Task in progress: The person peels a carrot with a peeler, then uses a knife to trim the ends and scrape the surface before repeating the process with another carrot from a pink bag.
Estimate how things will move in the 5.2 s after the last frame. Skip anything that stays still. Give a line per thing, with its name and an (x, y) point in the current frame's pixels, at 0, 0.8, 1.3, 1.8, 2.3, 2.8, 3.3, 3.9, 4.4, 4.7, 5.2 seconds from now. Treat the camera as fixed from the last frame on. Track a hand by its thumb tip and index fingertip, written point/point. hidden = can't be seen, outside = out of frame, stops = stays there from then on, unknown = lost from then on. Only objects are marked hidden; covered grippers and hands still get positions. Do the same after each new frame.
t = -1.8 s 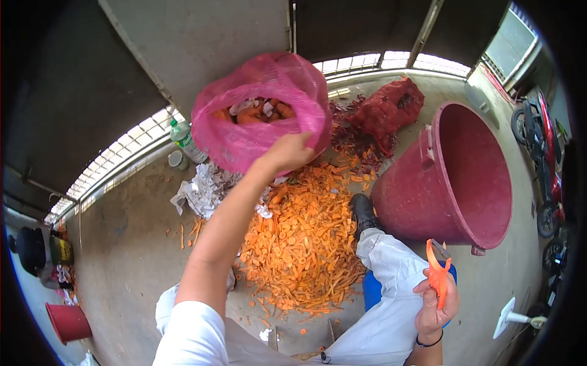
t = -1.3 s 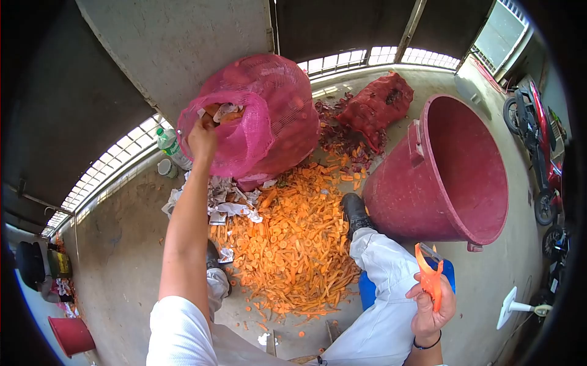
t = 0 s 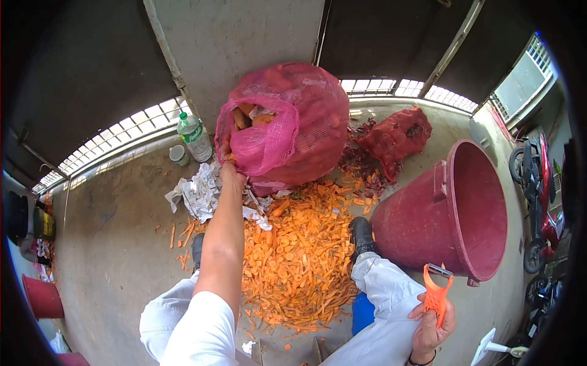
pink mesh bag of carrots: (282, 126) (273, 128) (276, 133) (281, 130) (281, 130) (290, 135) (277, 134) stops
orange peeler: (437, 293) (411, 281) (269, 154) (303, 159) (326, 176) (366, 183) (349, 185) (356, 195) (365, 188) (361, 192) (348, 214)
thick carrot: hidden hidden hidden hidden hidden hidden hidden hidden (293, 99) (277, 151) (284, 302)
left hand: (234, 152)/(233, 145) (237, 189)/(238, 197) (266, 218)/(264, 232) (270, 213)/(264, 222) (225, 148)/(202, 151) (244, 139)/(249, 124) (211, 135)/(193, 125) (287, 120)/(281, 108) (304, 104)/(292, 93) (267, 123)/(281, 130) (263, 309)/(299, 268)
right hand: (432, 311)/(433, 295) (409, 298)/(411, 277) (265, 165)/(278, 145) (304, 179)/(310, 152) (324, 194)/(329, 168) (354, 195)/(367, 176) (341, 198)/(352, 178) (354, 200)/(357, 190) (365, 201)/(363, 189) (364, 199)/(360, 189) (321, 282)/(322, 239)

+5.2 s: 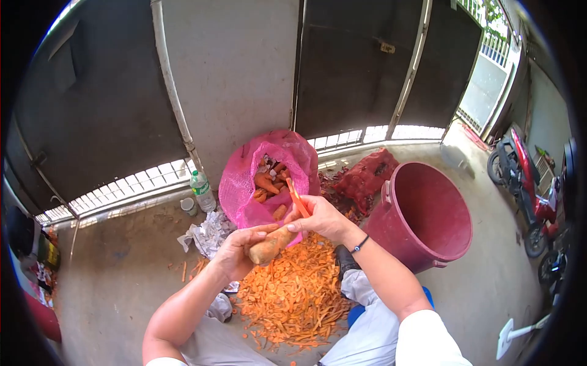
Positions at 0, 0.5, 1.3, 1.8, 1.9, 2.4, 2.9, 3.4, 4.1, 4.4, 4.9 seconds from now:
orange peeler: (297, 199) (321, 221) (290, 261) (291, 267) (293, 267) (303, 247) (291, 268) (298, 260) (331, 231) (285, 271) (312, 246)
thick carrot: (273, 243) (271, 251) (277, 258) (281, 262) (282, 262) (267, 264) (281, 266) (268, 267) (270, 272) (272, 270) (275, 280)
left hand: (263, 234)/(279, 226) (258, 245)/(277, 244) (272, 247)/(282, 249) (277, 252)/(288, 251) (279, 252)/(289, 248) (262, 252)/(275, 258) (277, 257)/(287, 261) (262, 256)/(275, 263) (268, 262)/(280, 262) (267, 259)/(277, 267) (270, 266)/(280, 275)
right hand: (290, 230)/(289, 215) (316, 232)/(319, 225) (302, 258)/(298, 252) (302, 260)/(298, 252) (304, 259)/(300, 252) (309, 247)/(309, 237) (299, 265)/(298, 256) (299, 262)/(300, 252) (336, 230)/(340, 225) (290, 272)/(290, 261) (318, 243)/(321, 238)

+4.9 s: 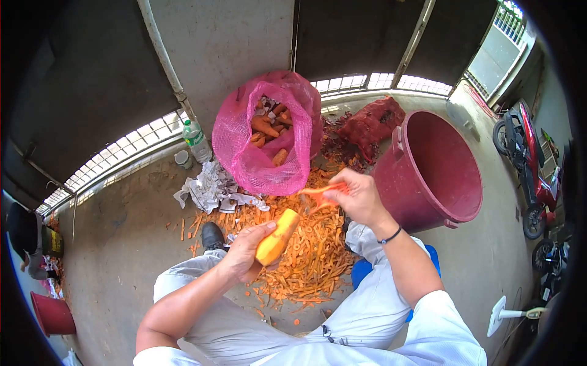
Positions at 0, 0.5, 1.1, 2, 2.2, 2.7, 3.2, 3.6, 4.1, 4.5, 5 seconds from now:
orange peeler: (320, 195) (293, 232) (292, 237) (288, 241) (288, 244) (309, 213) (343, 179) (298, 235) (319, 199) (298, 226) (294, 236)
left hand: (271, 221)/(283, 231) (268, 219)/(284, 218) (266, 216)/(280, 221) (273, 214)/(288, 221) (279, 217)/(292, 226) (267, 215)/(281, 227) (277, 223)/(287, 236) (269, 216)/(283, 224) (275, 228)/(288, 235) (260, 215)/(275, 222) (272, 217)/(287, 227)
right hand: (327, 192)/(331, 186) (299, 230)/(300, 217) (297, 240)/(299, 225) (295, 236)/(299, 227) (297, 239)/(299, 230) (312, 214)/(317, 201) (347, 178)/(352, 171) (300, 237)/(304, 222) (327, 195)/(332, 187) (301, 230)/(305, 216) (298, 233)/(302, 221)

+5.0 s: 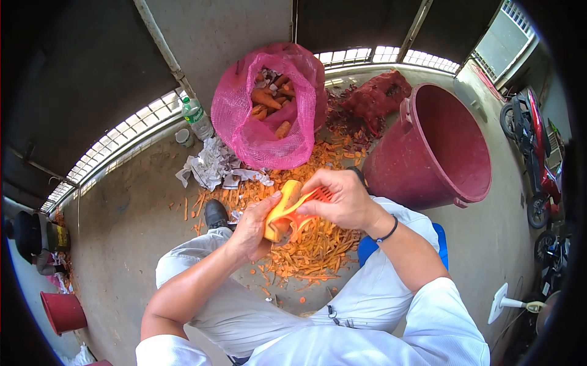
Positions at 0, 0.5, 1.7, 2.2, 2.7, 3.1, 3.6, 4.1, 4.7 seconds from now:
orange peeler: (297, 211) (307, 198) (293, 220) (299, 213) (296, 217) (347, 156) (292, 221) (343, 156) (340, 157)
thick carrot: (283, 210) (277, 210) (283, 209) (284, 217) (278, 213) (288, 225) (280, 212) (282, 230) (283, 221)
left hand: (274, 192)/(290, 202) (266, 194)/(282, 204) (275, 194)/(289, 200) (280, 198)/(294, 203) (269, 196)/(286, 202) (282, 205)/(295, 209) (268, 194)/(285, 198) (277, 207)/(291, 214) (273, 203)/(288, 203)
right hand: (302, 209)/(306, 195) (310, 200)/(316, 189) (298, 219)/(303, 204) (304, 210)/(309, 200) (302, 215)/(306, 202) (349, 153)/(357, 145) (298, 220)/(303, 205) (346, 151)/(354, 146) (342, 153)/(352, 146)

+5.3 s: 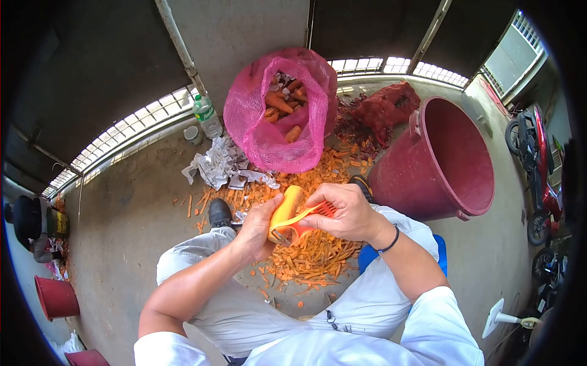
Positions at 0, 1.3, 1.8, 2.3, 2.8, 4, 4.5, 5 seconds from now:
orange peeler: (300, 222) (356, 158) (301, 222) (311, 203) (310, 214) (349, 165) (316, 202) (318, 205)
right hand: (305, 221)/(312, 207) (359, 157)/(368, 150) (303, 224)/(312, 206) (317, 205)/(325, 193) (316, 213)/(323, 199) (352, 162)/(360, 155) (319, 202)/(326, 190) (320, 207)/(327, 192)

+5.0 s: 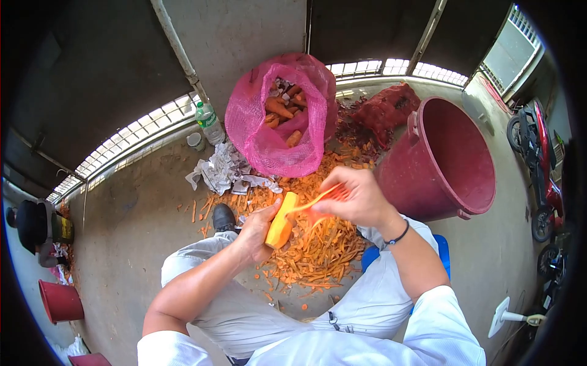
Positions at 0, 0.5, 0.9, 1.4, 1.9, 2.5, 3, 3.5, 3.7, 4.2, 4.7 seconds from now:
orange peeler: (316, 207) (346, 167) (299, 222) (336, 174) (298, 222) (327, 188) (333, 176) (318, 195) (341, 164) (332, 172) (330, 162)
right hand: (317, 209)/(324, 194) (351, 163)/(360, 155) (303, 222)/(310, 208) (340, 171)/(350, 164) (301, 223)/(310, 208) (331, 185)/(339, 174) (337, 174)/(346, 167) (317, 193)/(325, 183) (347, 161)/(357, 154) (336, 167)/(344, 161) (336, 162)/(345, 153)

